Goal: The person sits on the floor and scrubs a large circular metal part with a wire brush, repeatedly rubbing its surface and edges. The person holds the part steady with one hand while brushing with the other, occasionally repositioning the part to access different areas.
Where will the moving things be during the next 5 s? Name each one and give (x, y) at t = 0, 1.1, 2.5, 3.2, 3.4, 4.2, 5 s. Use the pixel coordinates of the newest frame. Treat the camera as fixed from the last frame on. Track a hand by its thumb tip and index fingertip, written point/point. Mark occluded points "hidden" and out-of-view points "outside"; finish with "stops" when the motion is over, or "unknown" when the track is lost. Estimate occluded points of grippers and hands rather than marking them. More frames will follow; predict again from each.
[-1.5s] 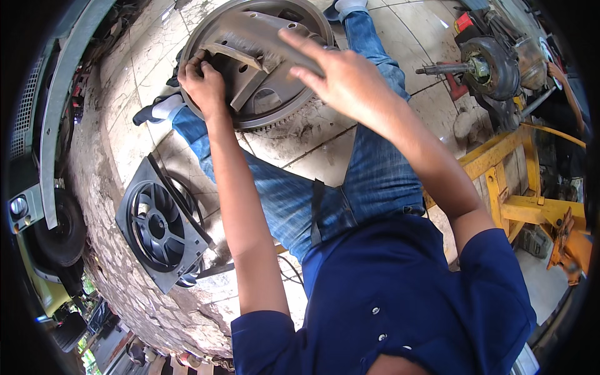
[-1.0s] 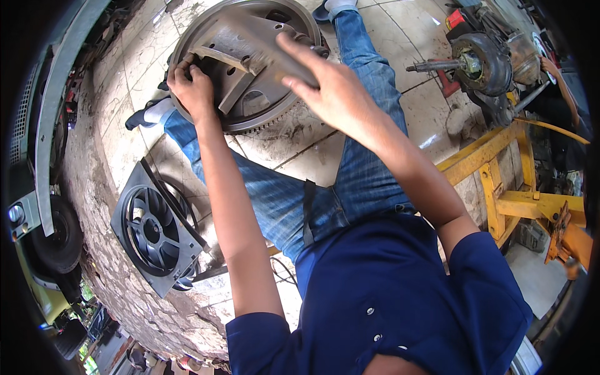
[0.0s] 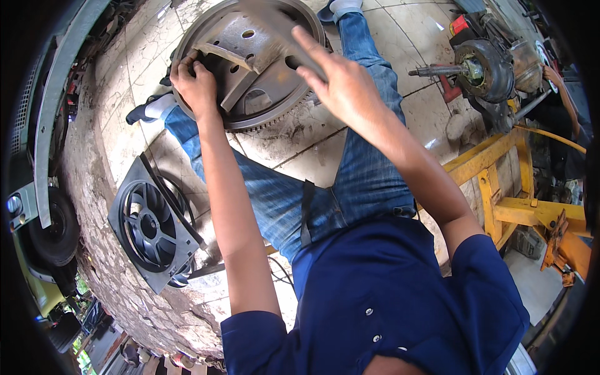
wooden-handled wire brush: (281, 30) (286, 31) (244, 29) (207, 27) (215, 16) (206, 27) (264, 41)
left hand: (195, 62)/(192, 54) (197, 60)/(195, 51) (202, 60)/(200, 52) (201, 63)/(195, 57) (205, 58)/(189, 52) (197, 69)/(180, 61) (173, 45)/(164, 42)
right hand: (297, 76)/(291, 28) (310, 75)/(302, 32) (268, 46)/(246, 19) (215, 38)/(205, 20) (226, 25)/(220, 10) (234, 38)/(213, 21) (297, 79)/(275, 37)

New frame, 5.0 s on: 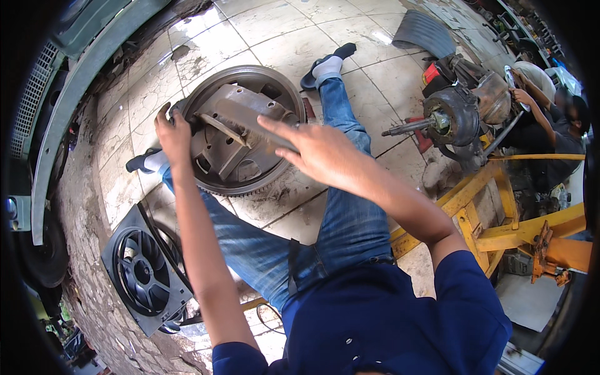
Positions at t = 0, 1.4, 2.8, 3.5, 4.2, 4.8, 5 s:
wooden-handled wire brush: (253, 120) (251, 128) (210, 106) (219, 88) (223, 78) (206, 98) (221, 91)
left hand: (174, 110)/(167, 104) (204, 115)/(210, 112) (196, 120)/(192, 111) (201, 129)/(181, 115) (203, 124)/(186, 116) stops
right hand: (281, 153)/(262, 117) (275, 165)/(264, 127) (230, 118)/(220, 93) (224, 108)/(213, 86) (229, 95)/(224, 76) (223, 114)/(222, 100) (228, 97)/(229, 86)

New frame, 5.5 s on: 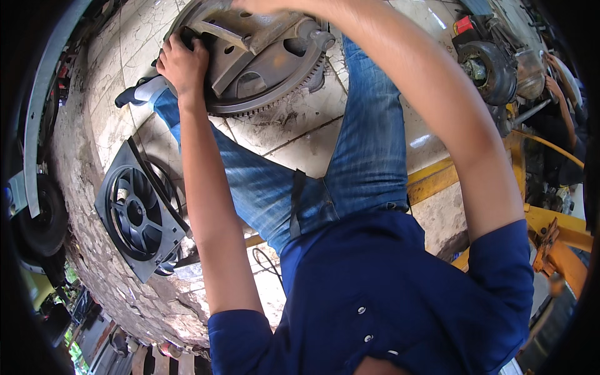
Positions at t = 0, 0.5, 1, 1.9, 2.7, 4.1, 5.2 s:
wooden-handled wire brush: (223, 4) outside outside (197, 9) (204, 4) stops
left hand: (199, 35)/(182, 27) (194, 45)/(177, 33) (198, 38)/(182, 29) (197, 39)/(181, 31) (197, 36)/(185, 20) (195, 36)/(182, 25) (180, 17)/(175, 16)
right hand: (247, 3)/outside (229, 7)/(234, 5) (227, 4)/outside (224, 10)/(229, 6) (231, 17)/(223, 7) (227, 13)/outside (234, 15)/(213, 2)

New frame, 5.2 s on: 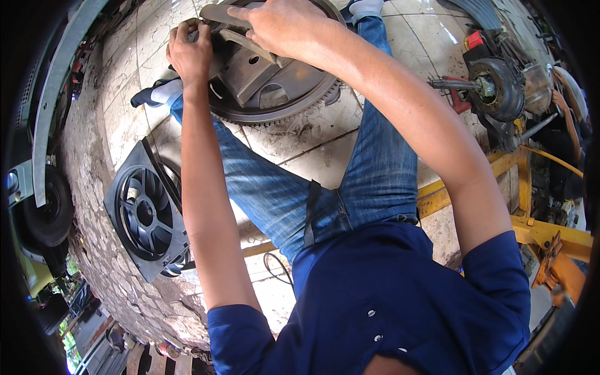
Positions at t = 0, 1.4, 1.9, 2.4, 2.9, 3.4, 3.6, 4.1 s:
wooden-handled wire brush: (225, 15) (246, 11) (256, 25) hidden hidden hidden hidden (320, 70)
left hand: (201, 24)/(196, 22) (218, 40)/(205, 34) (217, 45)/(202, 37) (215, 40)/(195, 37) (214, 39)/(198, 35) (208, 41)/(195, 40) (210, 39)/(198, 37) (208, 40)/(193, 33)
right hand: (257, 27)/(236, 12) (260, 18)/outside (254, 18)/outside (252, 8)/(258, 8) (274, 12)/outside (291, 40)/(281, 7) (307, 40)/(301, 9) (312, 69)/(310, 20)

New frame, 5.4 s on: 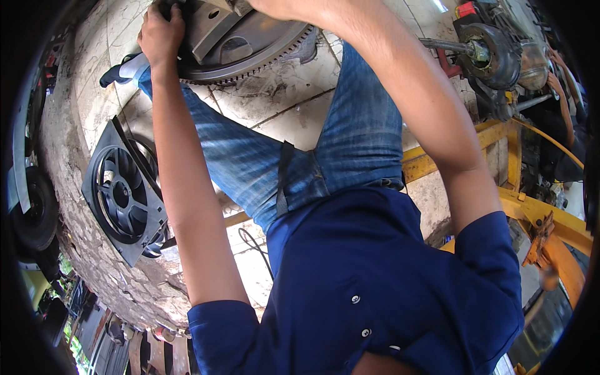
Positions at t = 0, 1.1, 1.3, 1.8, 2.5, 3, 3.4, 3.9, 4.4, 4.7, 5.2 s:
wooden-handled wire brush: (234, 4) (240, 1) outside outside outside outside outside outside outside outside outside
large circular metal part with bracket: (226, 14) (225, 15) (235, 11) (239, 13) (233, 19) (239, 17) (231, 11) (232, 15) (231, 17) (231, 16) (236, 11)
left hand: (173, 5)/(158, 2) outside outside outside outside outside outside outside (169, 5)/outside (166, 8)/outside (162, 8)/outside

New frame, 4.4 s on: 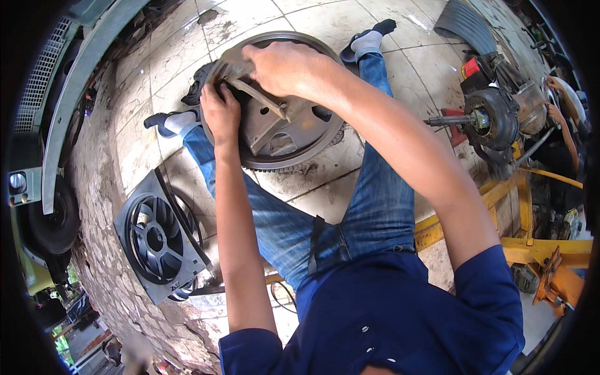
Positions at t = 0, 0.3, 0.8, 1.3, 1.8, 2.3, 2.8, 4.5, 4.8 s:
wooden-handled wire brush: (240, 62) (240, 58) (261, 43) (280, 90) (293, 93) (308, 97) (318, 78) (284, 90) (280, 87)
left hand: (223, 84)/(219, 74) (220, 86)/(210, 72) (216, 85)/(206, 71) (217, 78)/(210, 68) (218, 77)/(215, 68) (221, 80)/(223, 69) (222, 83)/(222, 73) stops
right hand: (260, 72)/(255, 54) (267, 69)/(256, 54) (268, 59)/(268, 44) (293, 76)/(293, 57) (310, 92)/(309, 66) (316, 119)/(313, 90) (327, 111)/(330, 78) (304, 117)/(304, 92) (299, 112)/(296, 84)

